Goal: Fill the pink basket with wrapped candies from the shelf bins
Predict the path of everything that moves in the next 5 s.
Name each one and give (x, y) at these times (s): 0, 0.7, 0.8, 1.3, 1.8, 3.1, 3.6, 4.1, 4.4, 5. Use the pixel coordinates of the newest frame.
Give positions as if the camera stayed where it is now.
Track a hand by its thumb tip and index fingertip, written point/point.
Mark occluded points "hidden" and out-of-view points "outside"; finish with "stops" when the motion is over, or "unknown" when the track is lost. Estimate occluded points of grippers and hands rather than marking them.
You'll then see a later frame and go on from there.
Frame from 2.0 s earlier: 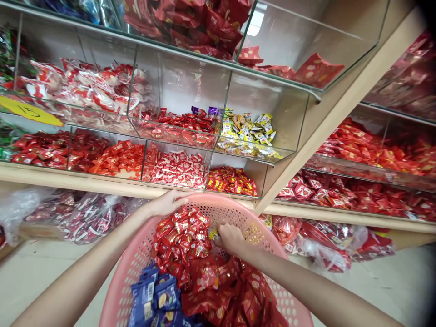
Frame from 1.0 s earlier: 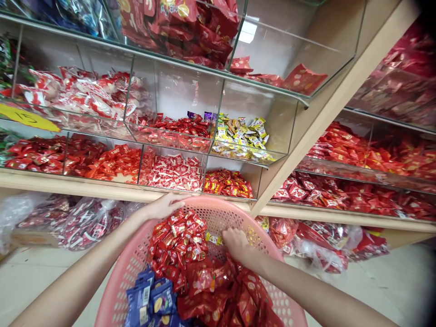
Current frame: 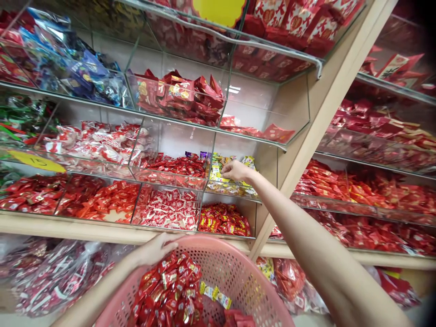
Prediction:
pink plastic basket: (196, 292) (196, 284) (196, 281) (198, 276) (197, 278) outside outside (194, 323) (195, 309) (196, 291)
small bunch of yellow-and-white wrapped candies: hidden (217, 172) (217, 170) (217, 170) (224, 172) (208, 296) (212, 303) stops
right hand: (223, 177)/(221, 176) (214, 180)/(213, 181) (215, 179)/(214, 180) (215, 181)/(215, 180) (221, 178)/(227, 177) (217, 312)/(211, 296) (219, 295)/(214, 283) unknown

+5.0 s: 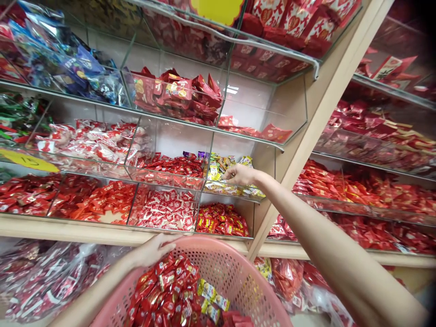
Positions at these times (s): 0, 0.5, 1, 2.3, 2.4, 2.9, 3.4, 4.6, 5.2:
pink plastic basket: (194, 293) (194, 281) (195, 274) (195, 278) (196, 279) (196, 284) (195, 282) (196, 271) (194, 262)
handful of yellow-and-white wrapped candies: (228, 174) (247, 170) (250, 176) (246, 176) (245, 177) (245, 175) (245, 171) (238, 176) (231, 174)
right hand: (229, 183)/(224, 181) (245, 175)/(244, 174) (248, 183)/(249, 178) (244, 184)/(240, 179) (244, 185)/(240, 179) (240, 185)/(238, 179) (239, 178)/(239, 174) (230, 180)/(238, 177) (224, 178)/(233, 179)

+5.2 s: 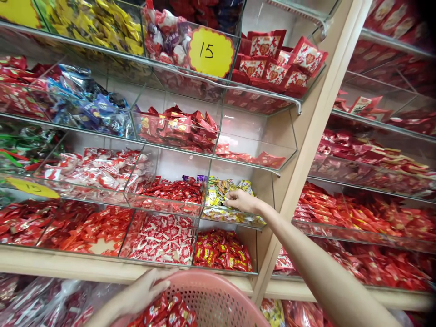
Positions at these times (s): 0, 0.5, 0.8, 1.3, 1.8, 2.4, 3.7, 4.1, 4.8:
pink plastic basket: (191, 306) (198, 294) (198, 296) (198, 297) (196, 304) (194, 310) stops
handful of yellow-and-white wrapped candies: (230, 199) (232, 200) (232, 201) (237, 199) (236, 199) (235, 200) (213, 195) (243, 193) (237, 200)
right hand: (223, 203)/(233, 204) (223, 207)/(235, 204) (226, 207)/(235, 204) (230, 205)/(231, 202) (231, 206)/(231, 205) (232, 206)/(228, 205) (206, 203)/(213, 202) (234, 197)/(242, 199) (229, 211)/(240, 207)

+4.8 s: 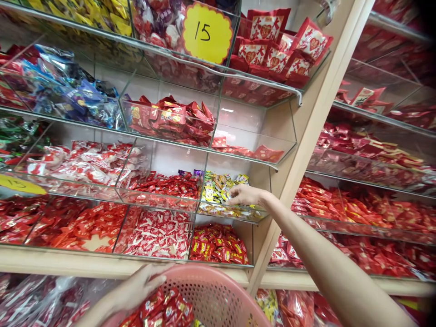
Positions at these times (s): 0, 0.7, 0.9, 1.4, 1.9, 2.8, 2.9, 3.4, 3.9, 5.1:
pink plastic basket: (189, 304) (189, 306) (189, 306) (188, 306) (188, 306) (189, 313) (187, 319) outside outside outside
handful of yellow-and-white wrapped candies: (234, 195) (237, 197) (236, 197) (233, 195) (235, 196) (237, 196) (236, 197) (264, 184) outside outside

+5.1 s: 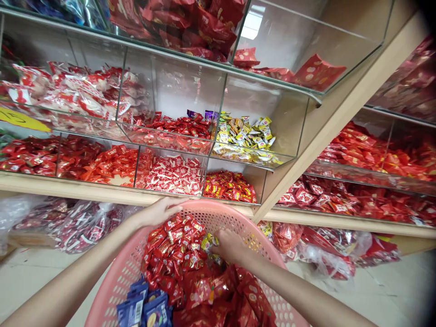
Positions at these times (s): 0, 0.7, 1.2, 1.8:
right hand: (213, 247)/(217, 242) (222, 239)/(224, 239) (220, 239)/(224, 237) (215, 254)/(216, 246)

